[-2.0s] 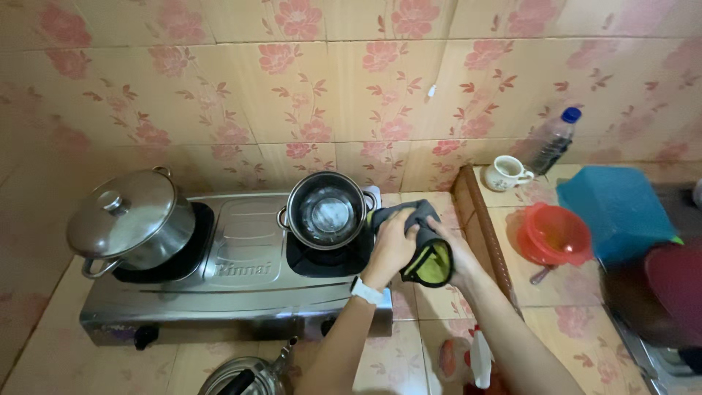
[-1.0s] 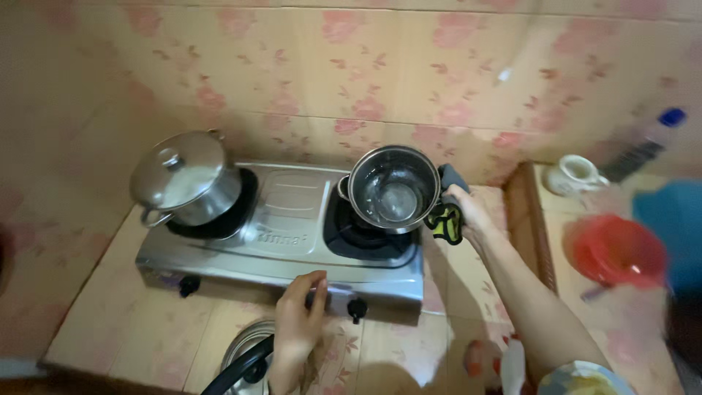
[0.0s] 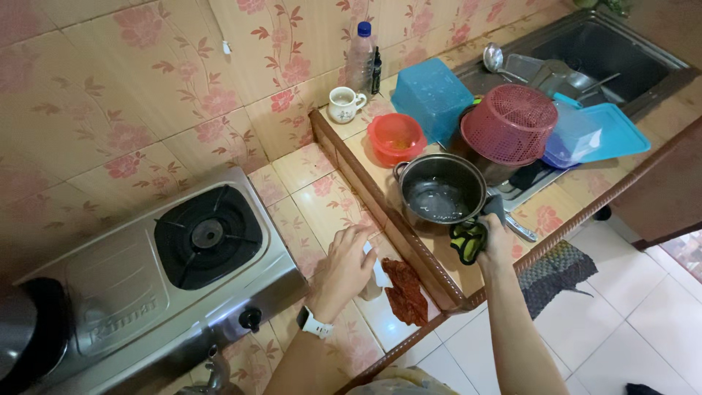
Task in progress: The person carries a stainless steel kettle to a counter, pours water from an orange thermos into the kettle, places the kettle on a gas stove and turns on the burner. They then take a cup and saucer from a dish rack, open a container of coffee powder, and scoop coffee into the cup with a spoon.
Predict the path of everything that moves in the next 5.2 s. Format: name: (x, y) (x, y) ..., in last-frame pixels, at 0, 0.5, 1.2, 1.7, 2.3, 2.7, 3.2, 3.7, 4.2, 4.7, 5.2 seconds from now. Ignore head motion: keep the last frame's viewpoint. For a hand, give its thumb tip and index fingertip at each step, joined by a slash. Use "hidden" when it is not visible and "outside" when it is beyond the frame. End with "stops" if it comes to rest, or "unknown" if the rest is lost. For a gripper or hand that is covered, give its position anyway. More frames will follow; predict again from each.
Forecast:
small open steel pot: (441, 191) (444, 186) (407, 180) stops
grey and green oven mitt: (475, 230) (459, 234) (422, 236) (320, 291) (288, 286) stops
steel kettle with black handle: outside outside outside outside outside outside (148, 226) (155, 212) (161, 207) (146, 180) (161, 177)
black stove knob: (250, 318) (250, 318) (250, 318) (250, 318) (250, 318) (250, 318) (250, 318) (250, 318) (250, 318) (250, 318) (212, 286)
left hand: (376, 249)/(373, 229) (377, 248)/(373, 227) (353, 261)/(348, 242) outside outside outside (92, 207)/(76, 186) (104, 191)/(93, 173) (104, 195)/(94, 183) (130, 224)/(117, 205) (149, 328)/(132, 325)
right hand: (485, 217)/(485, 215) (474, 217)/(490, 205) (437, 235)/(426, 220) (308, 301)/(300, 276) outside (112, 342)/(90, 318) (156, 174)/(155, 161) (152, 163)/(149, 152) (162, 168)/(151, 153) (173, 198)/(160, 181) (217, 320)/(225, 295)

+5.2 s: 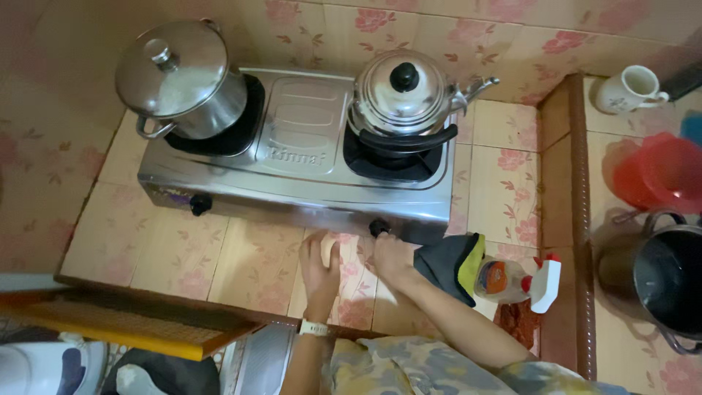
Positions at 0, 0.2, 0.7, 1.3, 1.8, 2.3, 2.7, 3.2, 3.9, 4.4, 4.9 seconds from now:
black stove knob: (380, 228) (383, 229) (380, 227) (381, 224) (385, 220) (399, 233) stops
left hand: (336, 245)/(326, 232) (325, 258)/(315, 247) (320, 266)/(311, 254) (321, 277)/(312, 266) (312, 287)/(304, 276) (340, 291)/(334, 271) (503, 308)/(467, 249) outside outside outside unknown
right hand: (368, 261)/(385, 245) (376, 256)/(383, 244) (379, 253)/(390, 245) (386, 243)/(398, 235) (393, 235)/(400, 228) (413, 263)/(427, 265) (623, 328)/(683, 297) outside outside outside unknown

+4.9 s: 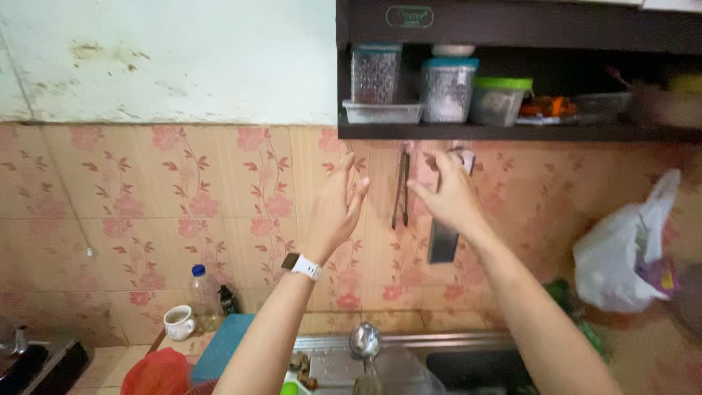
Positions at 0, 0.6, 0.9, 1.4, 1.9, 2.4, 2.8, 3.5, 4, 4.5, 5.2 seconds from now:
coffee container with blue lid: (375, 74) (375, 74) (375, 54) (383, 48) (449, 86) (364, 266) outside outside outside outside hidden
left hand: (364, 184)/(350, 157) (383, 132)/(363, 111) (382, 129)/(363, 109) (375, 130)/(360, 108) (375, 142)/(370, 114) (364, 322)/(310, 283) outside outside outside outside unknown
right hand: (410, 183)/(425, 152) (373, 74)/(415, 25) (354, 75)/(405, 23) (366, 75)/(417, 23) (416, 123)/(501, 71) (353, 324)/(402, 233) outside outside outside outside unknown

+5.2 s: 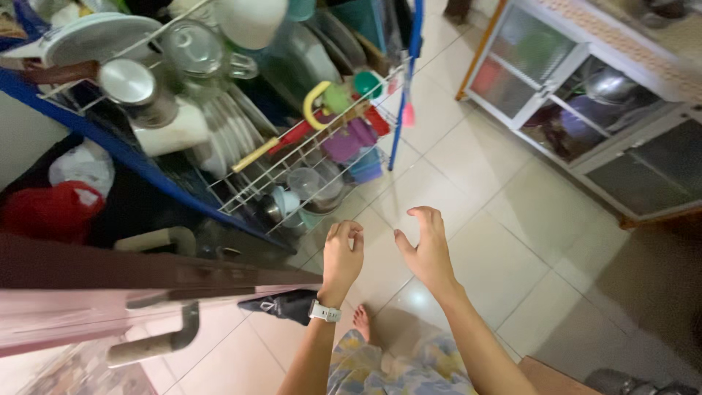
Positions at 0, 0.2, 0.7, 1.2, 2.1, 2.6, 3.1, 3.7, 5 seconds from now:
light blue cup: (285, 201) (285, 201) (285, 201) (285, 201) hidden hidden hidden (322, 159) (546, 226)
light blue saucer: hidden hidden hidden hidden hidden (279, 134) (270, 147) (297, 158) (526, 204)
left hand: (359, 234)/(358, 229) (343, 213)/(342, 208) (327, 184)/(320, 177) (309, 156)/(300, 150) (306, 142)/(295, 135) (288, 139)/(274, 137) (280, 154)/(270, 156) (299, 162)/(291, 168) (517, 195)/(519, 199)
right hand: (397, 233)/(409, 210) (372, 211)/(380, 192) (350, 166)/(353, 162) (330, 149)/(332, 150) (284, 137)/(285, 133) (289, 131)/(284, 132) (280, 153)/(272, 145) (313, 124)/(318, 107) (637, 205)/(588, 194)

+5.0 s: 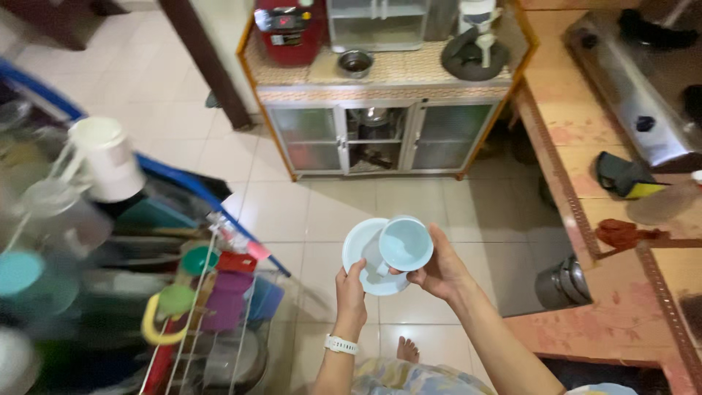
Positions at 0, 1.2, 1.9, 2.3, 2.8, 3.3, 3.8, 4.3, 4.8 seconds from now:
light blue cup: (403, 245) (503, 117) (544, 106) (563, 118) (565, 132) stops
light blue saucer: (373, 259) (501, 116) (543, 101) (565, 112) (567, 126) (561, 125) stops
left hand: (360, 260)/(365, 256) (481, 101)/(488, 120) (531, 83)/(533, 95) (549, 106)/(550, 107) (548, 121)/(549, 122) (535, 59)/(532, 62) (453, 17)/(453, 20) outside outside
right hand: (432, 223)/(400, 233) (530, 93)/(520, 113) (572, 83)/(567, 100) (591, 92)/(591, 107) (593, 105)/(592, 120) (598, 51)/(601, 58) (524, 1)/(526, 1) outside outside

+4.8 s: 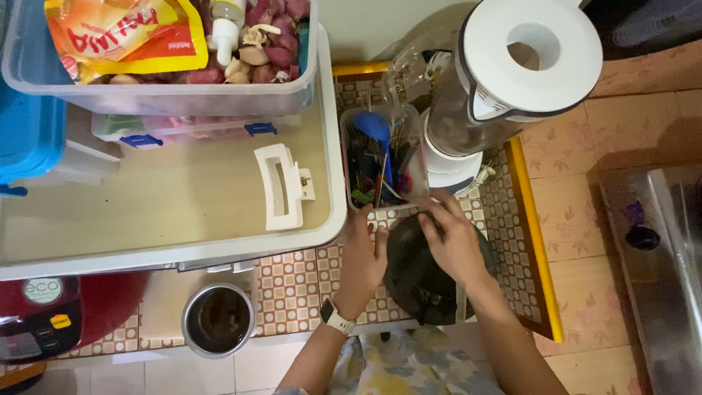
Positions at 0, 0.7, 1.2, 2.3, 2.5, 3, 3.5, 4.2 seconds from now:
blue plastic ladle: (372, 127) (372, 127) (418, 207) (445, 199) (445, 199) hidden hidden hidden
left hand: (384, 229)/(369, 205) (384, 241)/(380, 238) (393, 240)/(386, 241) (463, 308)/(434, 263) outside outside outside outside
right hand: (422, 217)/(419, 199) (403, 201)/(404, 178) (428, 232)/(416, 196) outside/(612, 375) outside outside outside outside

